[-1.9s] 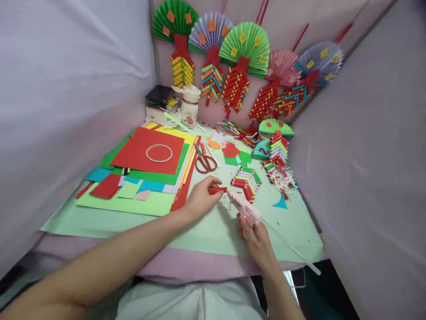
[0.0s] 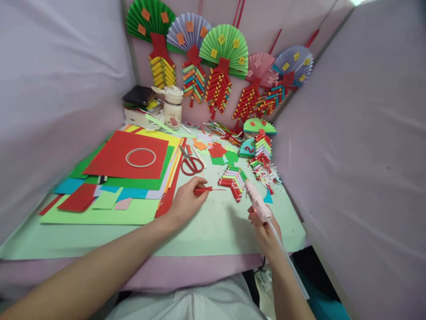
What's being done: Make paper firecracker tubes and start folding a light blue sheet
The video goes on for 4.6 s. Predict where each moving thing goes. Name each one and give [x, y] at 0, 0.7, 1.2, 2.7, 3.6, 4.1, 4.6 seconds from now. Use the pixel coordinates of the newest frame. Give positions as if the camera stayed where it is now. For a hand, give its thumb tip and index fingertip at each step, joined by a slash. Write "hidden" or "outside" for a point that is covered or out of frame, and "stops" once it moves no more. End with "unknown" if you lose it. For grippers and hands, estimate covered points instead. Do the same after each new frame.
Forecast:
pink hot glue gun: [258, 204] [279, 204] stops
left hand: [207, 191]/[207, 184] [213, 190]/[209, 185] [214, 197]/[213, 196] [215, 197]/[213, 196] [216, 194]/[212, 192] [216, 196]/[213, 195] [213, 198]/[212, 196]
right hand: [253, 213]/[251, 207] [280, 204]/[288, 196] [217, 201]/[217, 193] [218, 198]/[217, 199] [218, 198]/[223, 193] [220, 197]/[225, 195] [220, 198]/[226, 197]

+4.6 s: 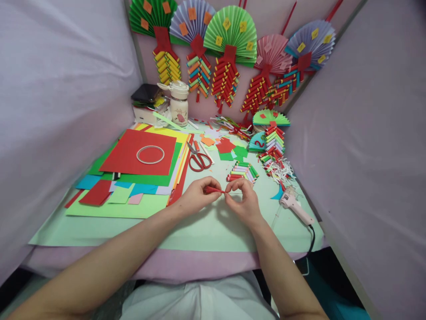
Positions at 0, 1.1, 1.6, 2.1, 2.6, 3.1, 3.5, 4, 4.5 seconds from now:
red paper tassel: [217, 190] [217, 191] [217, 191] [217, 190] [217, 189] [220, 186] [217, 188] [218, 189] [214, 181]
left hand: [221, 194]/[219, 192] [219, 194]/[221, 194] [220, 194]/[221, 193] [219, 193]/[222, 193] [221, 192]/[221, 180] [219, 187]/[216, 177] [217, 187]/[216, 179] [220, 192]/[219, 187] [216, 185]/[215, 183]
right hand: [228, 193]/[234, 192] [228, 194]/[235, 194] [228, 194]/[235, 194] [229, 194]/[237, 195] [230, 193]/[237, 195] [230, 192]/[238, 186] [230, 190]/[233, 186] [230, 188]/[230, 188] [230, 188]/[230, 184]

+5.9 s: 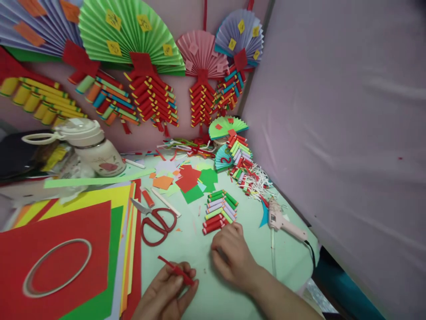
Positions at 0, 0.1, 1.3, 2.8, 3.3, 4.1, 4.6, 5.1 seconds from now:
red paper tassel: [178, 272] [178, 271] [192, 271] [189, 273] [189, 272] stops
bunch of lavender and orange paper scraps: [164, 175] [164, 175] [164, 175] [180, 152] [157, 158] hidden hidden hidden
right hand: [217, 249]/[215, 254] [217, 252]/[215, 256] [204, 194]/[204, 192] [180, 156]/[187, 155] [160, 154]/[166, 159] [194, 185]/[190, 181] [178, 182]/[178, 185] [186, 168]/[186, 171]

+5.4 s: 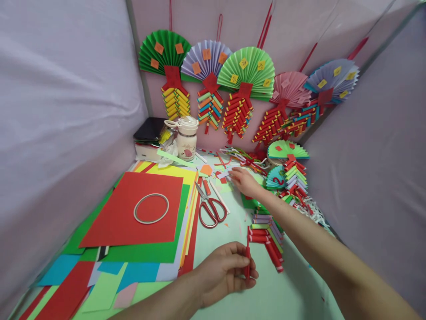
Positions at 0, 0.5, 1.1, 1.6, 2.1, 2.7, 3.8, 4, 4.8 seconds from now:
small orange paper square: hidden hidden hidden hidden hidden hidden hidden [243, 160] [253, 193]
right hand: [232, 179]/[227, 174] [235, 184]/[234, 182] [228, 182]/[225, 181] [252, 167]/[250, 164] [256, 149]/[259, 147] [257, 152]/[255, 154] [246, 161]/[244, 161] [246, 159]/[244, 160] [262, 190]/[260, 189]

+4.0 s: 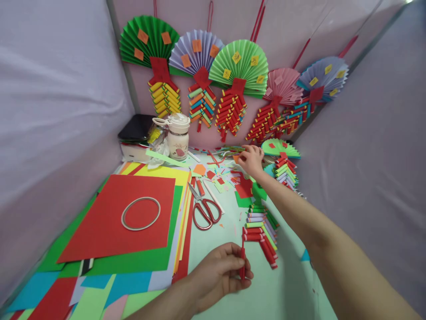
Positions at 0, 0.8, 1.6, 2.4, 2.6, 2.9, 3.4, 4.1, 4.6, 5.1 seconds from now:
red paper tassel: [243, 259] [246, 268] [239, 257] [239, 241] [242, 241] [243, 242] [243, 244] [240, 243] [241, 251] [233, 262]
small orange paper square: [237, 159] [246, 192] [261, 213] [245, 242] [243, 245] [241, 242] [240, 242] [245, 244] [251, 238] [251, 239]
left hand: [245, 263]/[242, 257] [248, 268]/[244, 261] [241, 253]/[236, 248] [240, 241]/[232, 236] [242, 244]/[234, 238] [243, 247]/[236, 242] [243, 249]/[238, 242] [241, 245]/[234, 239] [236, 254]/[235, 243] [230, 263]/[233, 254]
right hand: [240, 158]/[238, 159] [257, 190]/[254, 188] [265, 215]/[267, 218] [252, 245]/[250, 237] [249, 245]/[249, 242] [248, 243]/[246, 242] [247, 243]/[246, 243] [248, 240]/[248, 239] [260, 238]/[258, 236] [259, 240]/[257, 238]

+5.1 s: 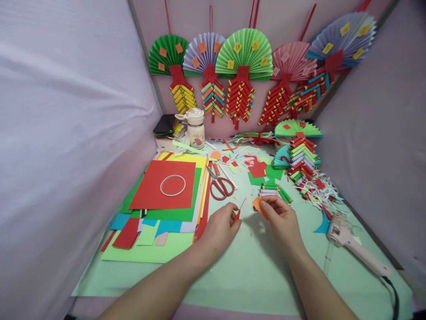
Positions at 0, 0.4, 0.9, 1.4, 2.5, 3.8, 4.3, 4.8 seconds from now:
small orange paper square: [258, 205] [252, 209] [247, 157] [242, 164] stops
left hand: [238, 220]/[241, 214] [232, 213]/[231, 207] [197, 203]/[189, 194] [194, 198]/[189, 198] [182, 217]/[177, 189] [124, 257]/[134, 250] [125, 262]/[136, 255] [184, 220]/[179, 207]
right hand: [261, 201]/[261, 202] [254, 206]/[255, 208] [250, 158]/[255, 153] [209, 197]/[206, 193] [187, 197]/[183, 185] [195, 201]/[199, 190] [196, 206]/[201, 197] [191, 213]/[196, 199]

